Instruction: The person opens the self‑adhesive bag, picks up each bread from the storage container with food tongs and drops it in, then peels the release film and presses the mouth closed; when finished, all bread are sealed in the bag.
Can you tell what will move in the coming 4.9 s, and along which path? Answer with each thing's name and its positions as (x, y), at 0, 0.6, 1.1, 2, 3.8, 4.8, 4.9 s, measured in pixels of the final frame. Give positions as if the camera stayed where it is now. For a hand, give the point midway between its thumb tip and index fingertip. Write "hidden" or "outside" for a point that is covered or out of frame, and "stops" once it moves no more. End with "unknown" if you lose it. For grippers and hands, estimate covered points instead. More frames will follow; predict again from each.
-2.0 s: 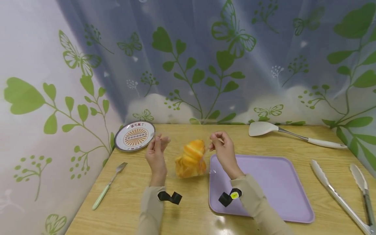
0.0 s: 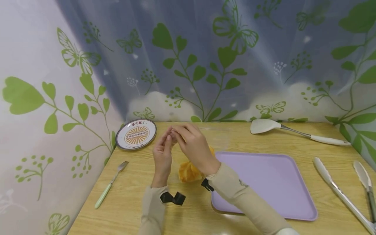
clear plastic bag of bread: (192, 166) (191, 166) (190, 167) (192, 162) (190, 159) stops
right hand: (174, 130) (174, 128) (181, 126) (184, 125) unknown

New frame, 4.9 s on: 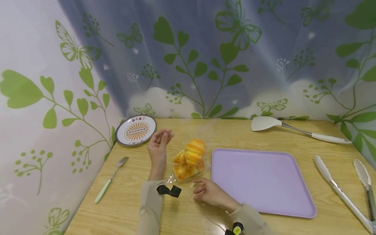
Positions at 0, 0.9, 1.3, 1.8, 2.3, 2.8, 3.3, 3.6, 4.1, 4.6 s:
clear plastic bag of bread: (190, 156) (190, 156) (191, 153) (194, 150) (194, 150) (194, 152) stops
left hand: (167, 130) (169, 131) (163, 129) (165, 129) (163, 128) (163, 130) (166, 132) (169, 130) (179, 133) (176, 134)
right hand: (194, 187) (217, 128) (217, 125) (216, 127) (217, 127) (219, 131) (221, 132) (220, 133) (191, 129) (197, 138)

